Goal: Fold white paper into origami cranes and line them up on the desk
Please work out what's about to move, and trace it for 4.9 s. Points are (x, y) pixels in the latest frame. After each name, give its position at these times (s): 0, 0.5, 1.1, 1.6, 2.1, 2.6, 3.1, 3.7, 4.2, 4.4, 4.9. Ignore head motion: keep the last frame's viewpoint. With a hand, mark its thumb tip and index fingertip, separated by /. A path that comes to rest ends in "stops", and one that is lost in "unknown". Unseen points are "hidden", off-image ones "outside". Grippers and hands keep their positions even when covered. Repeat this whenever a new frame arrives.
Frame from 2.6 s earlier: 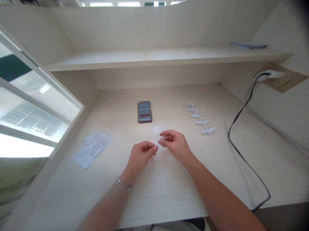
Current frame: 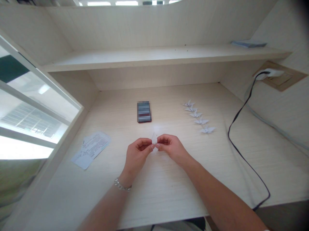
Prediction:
left hand: (154, 146)/(152, 142) (155, 148)/(155, 144) (154, 148)/(154, 145) (153, 149)/(155, 148) (153, 148)/(154, 145) (153, 147)/(154, 144) (153, 147)/(154, 144) (153, 146)/(149, 144) (154, 145)/(148, 143) (154, 145)/(149, 143) (153, 145)/(148, 141)

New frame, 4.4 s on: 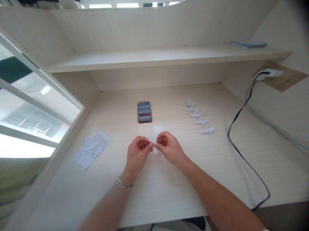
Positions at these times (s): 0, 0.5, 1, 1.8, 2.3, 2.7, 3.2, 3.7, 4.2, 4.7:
left hand: (154, 145)/(149, 143) (153, 144)/(148, 140) (154, 146)/(155, 143) (155, 148)/(154, 146) (152, 149)/(154, 147) (153, 146)/(154, 141) (153, 146)/(153, 143) (153, 146)/(150, 143) (152, 145)/(149, 141) (155, 146)/(155, 143)

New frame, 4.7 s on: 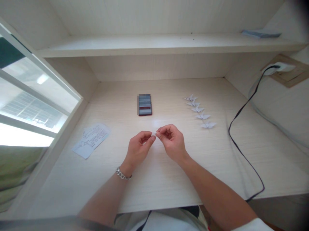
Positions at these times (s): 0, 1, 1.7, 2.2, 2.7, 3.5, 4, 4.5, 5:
left hand: (155, 139)/(155, 136) (150, 138)/(148, 132) (152, 139)/(151, 134) (152, 138)/(151, 133) (152, 138)/(150, 132) (151, 136)/(147, 129) (153, 137)/(152, 133) (154, 137)/(153, 136) (155, 140)/(155, 139)
right hand: (158, 134)/(161, 134) (155, 138)/(154, 136) (155, 139)/(154, 135) (156, 137)/(152, 132) (156, 136)/(152, 134) (155, 136)/(153, 130) (155, 136)/(152, 134) (154, 137)/(154, 135) (155, 137)/(154, 136)

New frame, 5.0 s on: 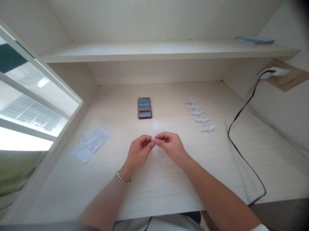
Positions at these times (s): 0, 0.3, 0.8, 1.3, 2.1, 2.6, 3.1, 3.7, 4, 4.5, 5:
right hand: (155, 141)/(154, 139) (155, 141)/(155, 140) (156, 141)/(156, 139) (156, 139)/(155, 140) (153, 142)/(153, 144) (154, 141)/(153, 140) (156, 141)/(155, 139) (157, 141)/(156, 141) (157, 141)/(155, 141) (156, 145)/(159, 137) (161, 146)/(157, 146)

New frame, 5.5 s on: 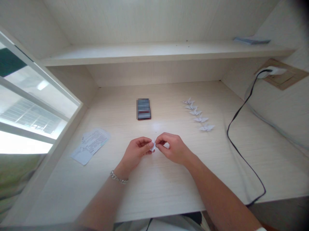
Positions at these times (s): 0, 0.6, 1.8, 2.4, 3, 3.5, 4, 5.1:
partly folded white paper crane: (154, 146) (153, 144) (150, 143) (150, 140) (150, 139) (150, 139) stops
left hand: (154, 144)/(154, 144) (154, 144)/(155, 142) (152, 144)/(152, 142) (151, 141)/(151, 139) (152, 142)/(151, 139) (151, 141)/(150, 138) (152, 142)/(152, 139) (153, 141)/(153, 139)
right hand: (159, 146)/(156, 146) (157, 144)/(155, 145) (154, 144)/(152, 144) (156, 143)/(151, 141) (155, 142)/(152, 142) stops

